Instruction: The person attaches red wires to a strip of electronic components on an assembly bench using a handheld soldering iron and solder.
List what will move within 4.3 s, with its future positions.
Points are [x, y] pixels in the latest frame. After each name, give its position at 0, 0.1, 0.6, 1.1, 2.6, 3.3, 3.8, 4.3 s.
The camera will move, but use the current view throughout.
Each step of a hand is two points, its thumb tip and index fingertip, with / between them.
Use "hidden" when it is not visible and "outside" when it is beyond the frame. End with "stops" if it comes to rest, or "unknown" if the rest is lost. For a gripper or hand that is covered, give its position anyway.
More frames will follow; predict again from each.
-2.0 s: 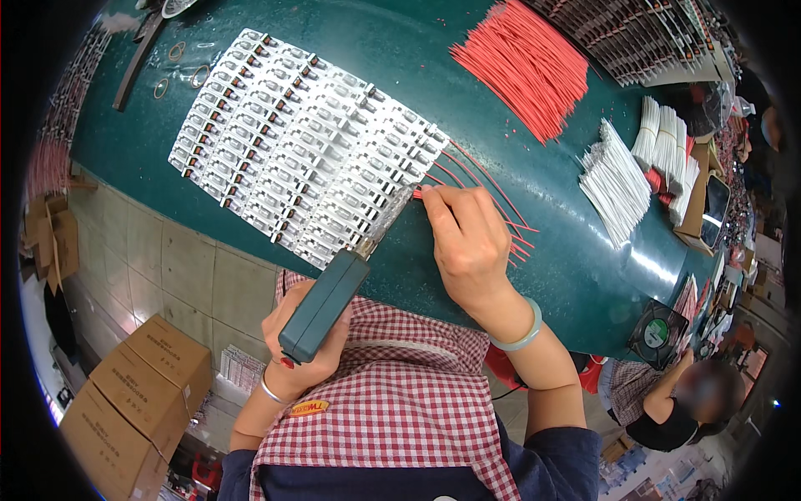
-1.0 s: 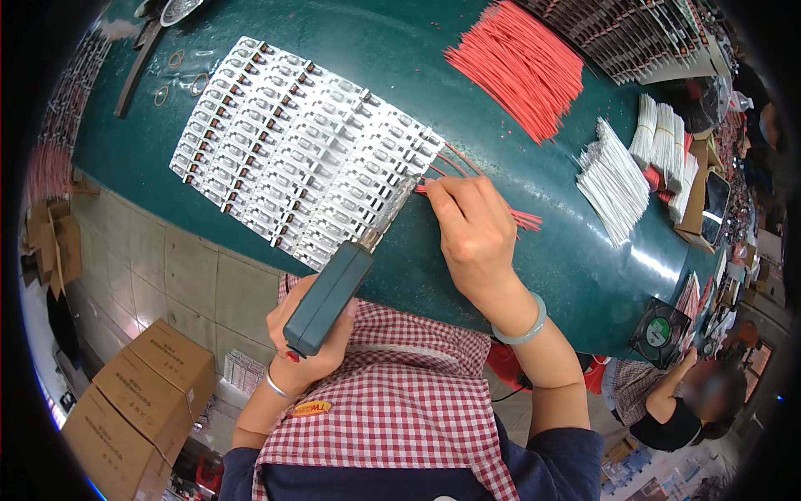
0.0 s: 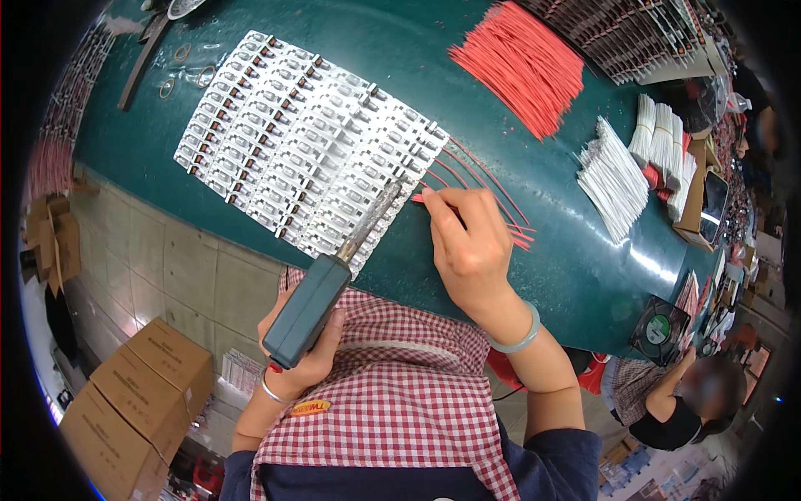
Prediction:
dark green soldering gun: [312, 306] [314, 305] [323, 305] [313, 312] [306, 324] stops
small bunch of red wires: [473, 215] [467, 218] [461, 222] [461, 223] [457, 227] [450, 238] stops
left hand: [337, 318]/[327, 298] [336, 320]/[327, 300] [339, 320]/[330, 300] [337, 322]/[328, 303] [329, 332]/[319, 314] stops
right hand: [434, 211]/[432, 193] [434, 211]/[430, 195] [432, 210]/[425, 196] [431, 210]/[425, 195] [425, 220]/[419, 207] [421, 227]/[412, 216] stops

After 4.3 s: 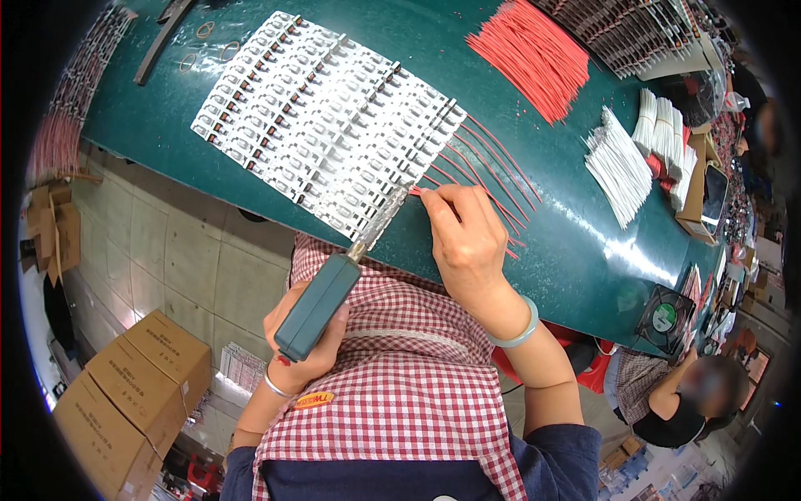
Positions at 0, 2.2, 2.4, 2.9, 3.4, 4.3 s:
dark green soldering gun: [322, 302] [319, 310] [319, 309] [311, 318] [313, 319] [307, 323]
small bunch of red wires: [466, 217] [450, 239] [450, 239] [449, 238] [444, 247] [439, 253]
left hand: [340, 312]/[333, 295] [333, 320]/[324, 304] [333, 319]/[325, 305] [330, 328]/[321, 312] [329, 327]/[320, 311] [327, 333]/[315, 316]
right hand: [436, 206]/[430, 194] [422, 229]/[415, 212] [420, 230]/[415, 212] [420, 221]/[413, 212] [416, 236]/[409, 223] [409, 240]/[405, 228]

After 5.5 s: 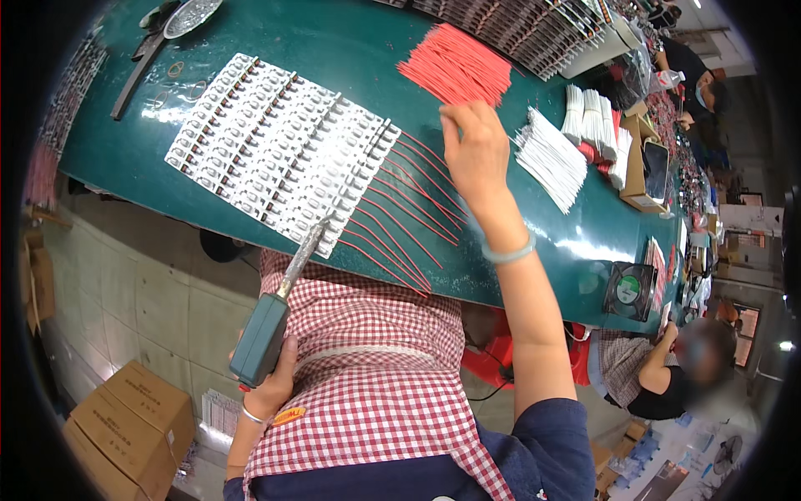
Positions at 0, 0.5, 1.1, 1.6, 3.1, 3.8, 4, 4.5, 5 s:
dark green soldering gun: [262, 334] [269, 338] [262, 347] [274, 349] [256, 334] [264, 326] [267, 320] [269, 304] [308, 248]
single red wire: hidden [454, 78] [444, 171] [384, 268] [376, 280] [376, 280] [376, 280] [376, 280] hidden
small bunch of white wires: hidden hidden hidden hidden [547, 166] [553, 166] [544, 161] [499, 156] [446, 165]
left hand: [291, 342]/[280, 335] [293, 346]/[283, 336] [294, 353]/[282, 342] [297, 361]/[287, 349] [285, 345]/[282, 330] [293, 333]/[291, 322] [300, 327]/[293, 314] [309, 313]/[299, 281] [336, 271]/[328, 256]
right hand: [443, 119]/[442, 114] [430, 75]/[433, 75] [420, 160]/[419, 153] [355, 254]/[353, 250] [528, 178]/[533, 164] [539, 166]/[536, 156] [518, 165]/[516, 158] [472, 169]/[464, 157] [420, 169]/[414, 149]

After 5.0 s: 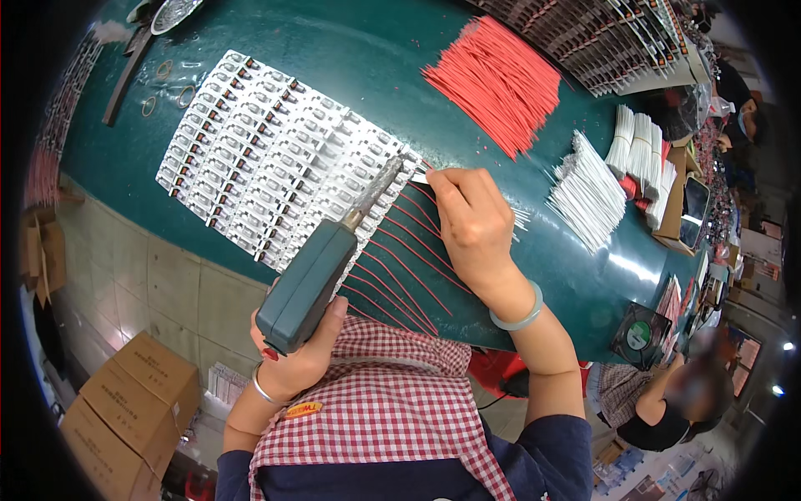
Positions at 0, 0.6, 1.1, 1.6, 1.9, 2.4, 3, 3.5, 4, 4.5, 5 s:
dark green soldering gun: [312, 281] [331, 268] [322, 275] [338, 271] [321, 281] [312, 289] [317, 289] [326, 284] [310, 295] [311, 301] [320, 297]
small bunch of white wires: [471, 195] [469, 198] [469, 198] [470, 197] [471, 198] [469, 202] [465, 205] [462, 203] [464, 204] [457, 213] [458, 215]
left hand: [340, 306]/[332, 291] [347, 292]/[343, 276] [345, 297]/[341, 282] [352, 290]/[348, 281] [346, 300]/[338, 282] [337, 309]/[329, 292] [340, 311]/[335, 295] [343, 308]/[337, 291] [335, 315]/[327, 299] stops
right hand: [442, 195]/[436, 174] [441, 193]/[433, 176] [440, 193]/[434, 177] [439, 192]/[434, 176] [440, 193]/[434, 177] [439, 198]/[434, 180] [436, 200]/[430, 186] [434, 199]/[428, 185] [434, 198]/[427, 184] [431, 210]/[422, 192] [431, 213]/[420, 192]

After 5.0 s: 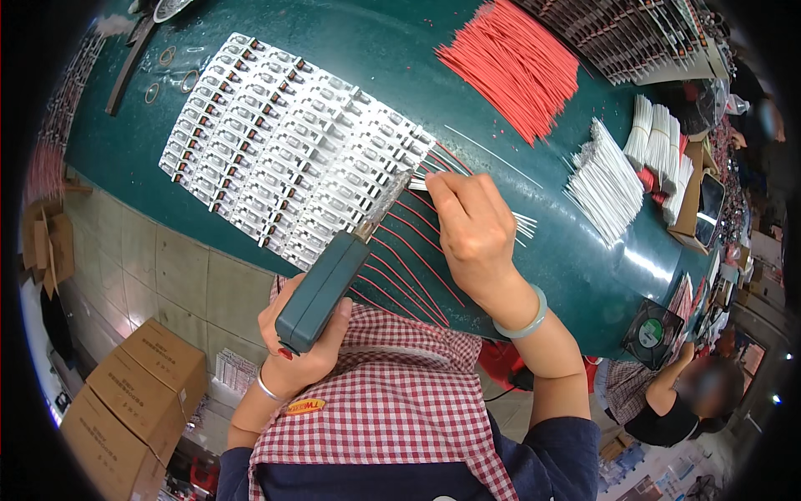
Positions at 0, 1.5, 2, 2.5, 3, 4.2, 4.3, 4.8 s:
dark green soldering gun: [327, 286] [311, 301] [301, 309] [312, 303] [302, 312] [318, 301] [319, 301] [290, 311]
small bunch of white wires: [472, 202] [464, 211] [462, 219] [456, 221] stops
left hand: [342, 308]/[335, 287] [333, 319]/[324, 298] [327, 326]/[317, 305] [332, 324]/[323, 303] [325, 328]/[317, 307] [334, 316]/[326, 300] [335, 316]/[326, 298] [325, 325]/[313, 305]
right hand: [444, 198]/[433, 176] [431, 213]/[428, 186] [430, 223]/[424, 196] stops

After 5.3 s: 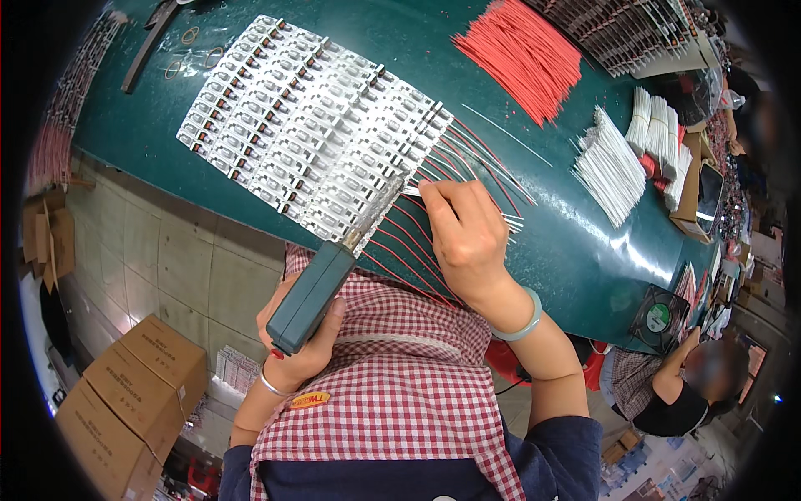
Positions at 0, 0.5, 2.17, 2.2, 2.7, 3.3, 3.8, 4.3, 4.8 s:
dark green soldering gun: [314, 293] [321, 287] [304, 304] [304, 304] [310, 303] [302, 311] [306, 312] [312, 311] [298, 319]
small bunch of white wires: [464, 204] [465, 205] [459, 212] [459, 212] [453, 223] [452, 223] [448, 229] stops
left hand: [336, 308]/[324, 286] [338, 303]/[329, 285] [327, 319]/[317, 298] [326, 320]/[316, 298] [328, 318]/[318, 301] [324, 323]/[314, 306] [325, 325]/[314, 307] [326, 322]/[317, 309] [320, 331]/[309, 315]
right hand: [434, 202]/[427, 185] [434, 203]/[426, 183] [429, 211]/[420, 192] [429, 210]/[420, 192] [423, 221]/[412, 202] [423, 222]/[412, 200] [417, 231]/[406, 210] stops

